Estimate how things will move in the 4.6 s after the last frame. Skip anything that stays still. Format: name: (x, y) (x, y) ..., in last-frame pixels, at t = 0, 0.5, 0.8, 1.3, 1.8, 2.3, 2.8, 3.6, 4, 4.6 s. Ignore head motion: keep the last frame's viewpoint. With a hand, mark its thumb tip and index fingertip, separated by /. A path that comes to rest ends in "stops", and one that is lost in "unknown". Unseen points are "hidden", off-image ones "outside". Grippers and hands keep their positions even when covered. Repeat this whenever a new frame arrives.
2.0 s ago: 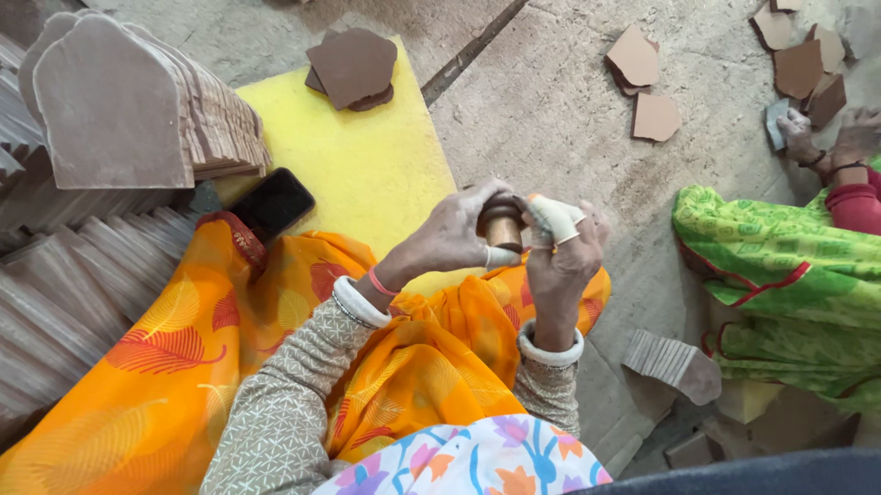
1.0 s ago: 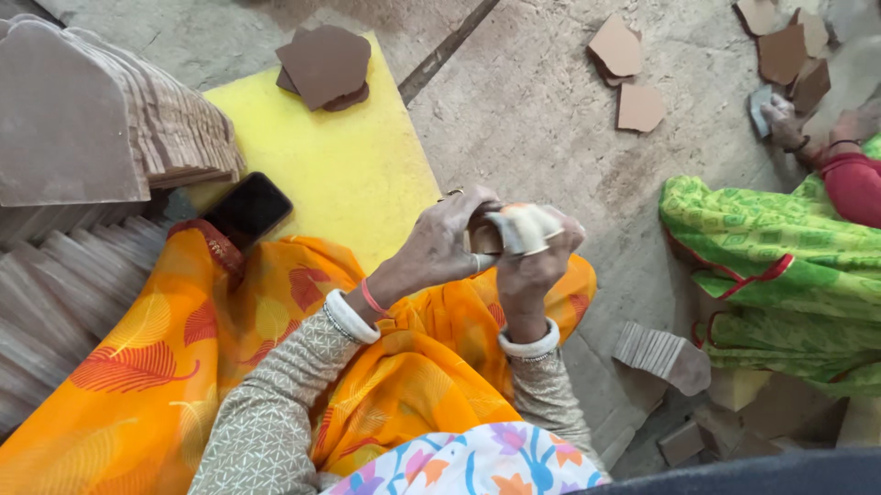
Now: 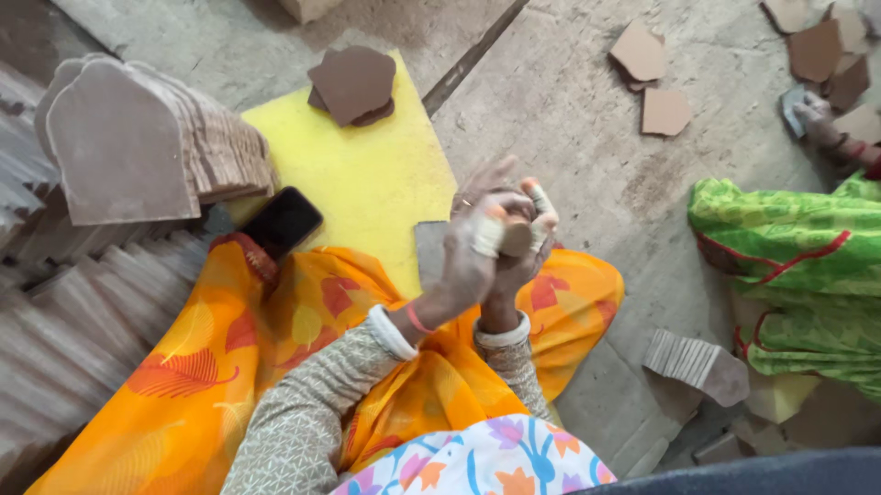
round brown knob-shaped stone piece: (515, 234) (516, 238) (497, 239) (514, 258) (531, 278) (537, 275) (578, 240) (497, 195) (489, 214) (474, 211)
grey rectangular sandpaper pad: (431, 252) (431, 252) (431, 252) (431, 252) (431, 252) (431, 252) (431, 252) (511, 228) (542, 219) (511, 231)
left hand: (527, 218)/(529, 208) (519, 226)/(529, 217) (484, 182)/(494, 189) (550, 268)/(544, 279) (522, 285)/(539, 253) (541, 272)/(535, 236) (511, 215)/(529, 217) (461, 173)/(510, 162) (474, 188)/(508, 190) (484, 236)/(478, 201)
right hand: (543, 226)/(522, 190) (544, 232)/(520, 220) (512, 286)/(533, 219) (551, 234)/(480, 257) (606, 277)/(533, 212) (559, 328)/(579, 233) (630, 261)/(603, 202) (436, 244)/(450, 219) (538, 217)/(543, 205) (507, 228)/(512, 202)

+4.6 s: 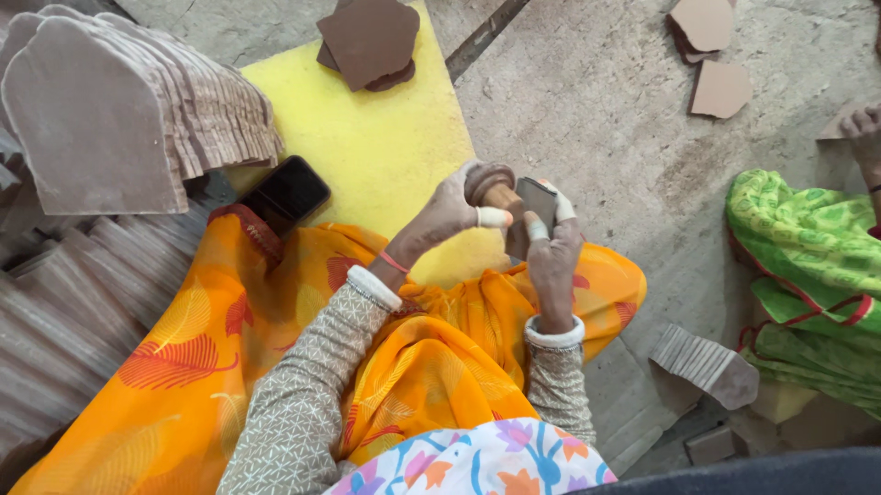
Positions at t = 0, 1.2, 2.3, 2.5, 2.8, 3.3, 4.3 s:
round brown knob-shaped stone piece: (494, 191) (406, 169) (433, 177) (430, 182) (427, 188) (436, 188) (416, 182)
grey rectangular sandpaper pad: (531, 216) (455, 202) (469, 185) (447, 164) (457, 202) (458, 191) (446, 213)
left hand: (502, 221)/(499, 179) (397, 216)/(412, 188) (431, 204)/(426, 156) (426, 200)/(428, 165) (425, 207)/(425, 174) (423, 200)/(440, 176) (433, 211)/(417, 175)
right hand: (528, 213)/(536, 185) (456, 193)/(458, 172) (469, 187)/(477, 173) (438, 164)/(457, 166) (450, 184)/(456, 175) (453, 181)/(457, 175) (443, 192)/(450, 189)

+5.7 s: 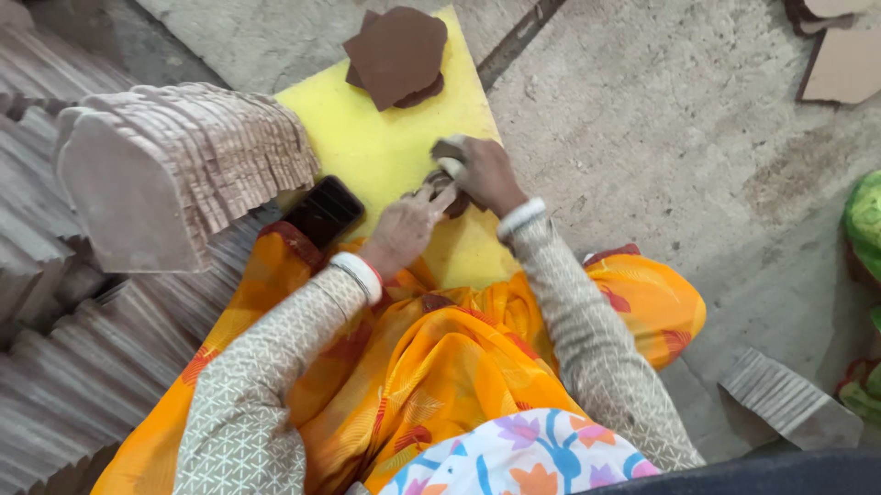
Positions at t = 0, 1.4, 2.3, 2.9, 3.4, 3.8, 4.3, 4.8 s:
round brown knob-shaped stone piece: (446, 193) (441, 218) (449, 199) (449, 201) (440, 196) (436, 194) (441, 199) (441, 199)
grey rectangular sandpaper pad: (449, 151) (469, 221) (444, 166) (430, 162) (466, 223) (471, 207) (453, 173) (430, 159)
left hand: (442, 214)/(450, 184) (436, 241)/(441, 212) (454, 212)/(436, 183) (442, 210)/(436, 178) (436, 207)/(440, 182) (453, 210)/(430, 181) (439, 211)/(431, 190) (437, 213)/(429, 188)
right hand: (447, 160)/(453, 150) (459, 212)/(471, 202) (450, 177)/(450, 168) (442, 172)/(434, 163) (458, 208)/(461, 198) (460, 190)/(465, 181) (443, 175)/(446, 168) (435, 172)/(430, 165)

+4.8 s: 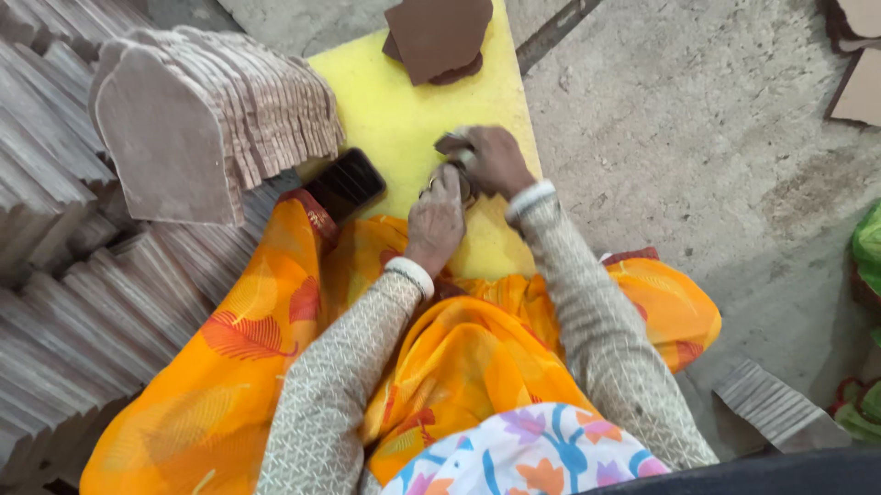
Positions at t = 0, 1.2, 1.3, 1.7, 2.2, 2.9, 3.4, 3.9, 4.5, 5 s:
round brown knob-shaped stone piece: (458, 184) (454, 185) (454, 186) (456, 191) (457, 191) (465, 166) (467, 174) (466, 178) (469, 164) (475, 164)
grey rectangular sandpaper pad: (452, 143) (444, 139) (472, 169) (447, 147) (468, 166) (491, 196) (488, 170) (492, 198) (491, 200) (506, 198)
left hand: (453, 199)/(448, 172) (444, 198)/(444, 166) (448, 201)/(441, 172) (447, 204)/(445, 178) (446, 205)/(445, 180) (467, 184)/(466, 162) (465, 188)/(463, 169) (462, 194)/(462, 170) (475, 181)/(466, 160) (480, 185)/(473, 150)
right hand: (455, 156)/(451, 149) (447, 151)/(450, 138) (461, 167)/(462, 158) (449, 154)/(445, 147) (462, 170)/(462, 166) (486, 181)/(496, 181) (484, 163)/(496, 156) (491, 184)/(498, 178) (489, 181)/(498, 175) (505, 180)/(517, 168)

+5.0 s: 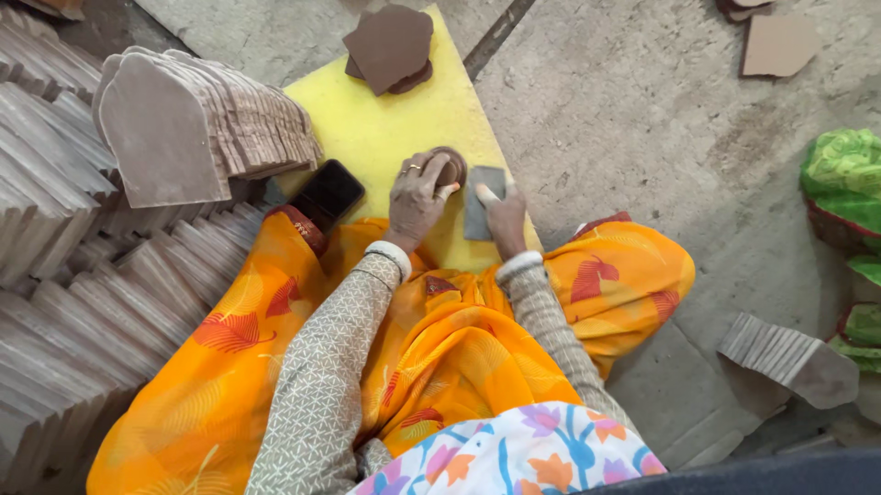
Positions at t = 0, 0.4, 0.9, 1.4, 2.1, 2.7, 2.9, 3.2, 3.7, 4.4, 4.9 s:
round brown knob-shaped stone piece: (446, 169) (447, 175) (448, 177) (422, 193) (426, 191) (423, 187) (431, 191) (426, 186) (431, 182) (435, 148) (469, 160)
grey rectangular sandpaper pad: (482, 201) (447, 143) (443, 146) (449, 209) (433, 168) (453, 209) (426, 160) (452, 206) (434, 161) (523, 213) hidden
left hand: (454, 188)/(442, 156) (450, 192)/(447, 162) (434, 192)/(449, 169) (430, 212)/(415, 175) (424, 206)/(420, 184) (433, 209)/(424, 170) (430, 204)/(423, 168) (429, 206)/(421, 179) (430, 201)/(421, 176) (443, 146)/(425, 130) (484, 137)/(481, 146)
right hand: (477, 183)/(486, 173) (447, 154)/(453, 140) (445, 155)/(453, 144) (439, 187)/(448, 176) (428, 168)/(433, 162) (445, 187)/(452, 182) (424, 165)/(422, 156) (437, 181)/(446, 179) (425, 161)/(431, 158) (519, 199)/(522, 192) (503, 198)/(501, 145)

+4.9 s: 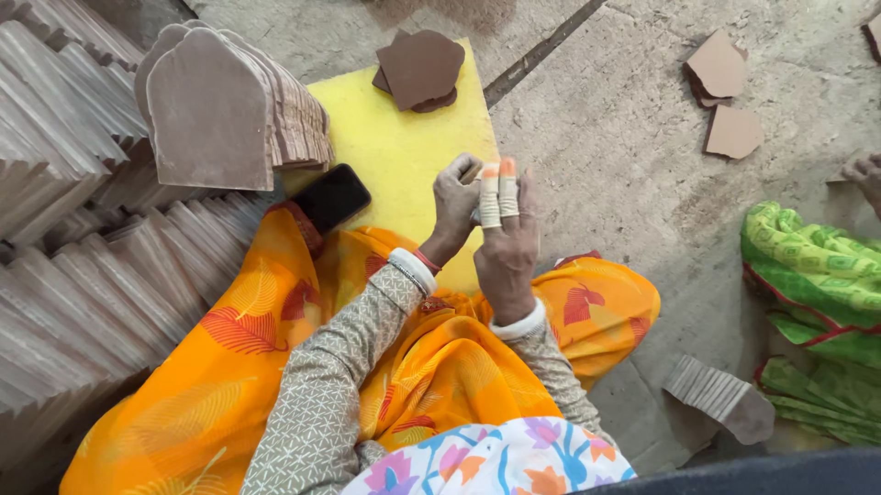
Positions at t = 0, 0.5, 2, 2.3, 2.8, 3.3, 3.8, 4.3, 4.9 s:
round brown knob-shaped stone piece: (472, 186) (473, 188) (514, 195) (516, 174) (544, 219) (542, 231) (590, 243) (582, 264) (548, 260)
grey rectangular sandpaper pad: hidden hidden (523, 243) (497, 240) (445, 234) stops
left hand: (490, 166)/(484, 174) (485, 166)/(486, 179) (505, 166)/(516, 170) (499, 142)/(511, 158) (540, 187)/(537, 198) (536, 178)/(535, 204) (572, 275)/(607, 260) (571, 264)/(589, 224) (548, 303)/(594, 255)
right hand: (505, 226)/(514, 178) (496, 230)/(497, 178) (516, 249)/(516, 222) (491, 233)/(499, 206) (559, 216)/(561, 180) (575, 238)/(547, 198) (579, 270)/(600, 222) (564, 287)/(592, 233) (581, 272)/(543, 235)

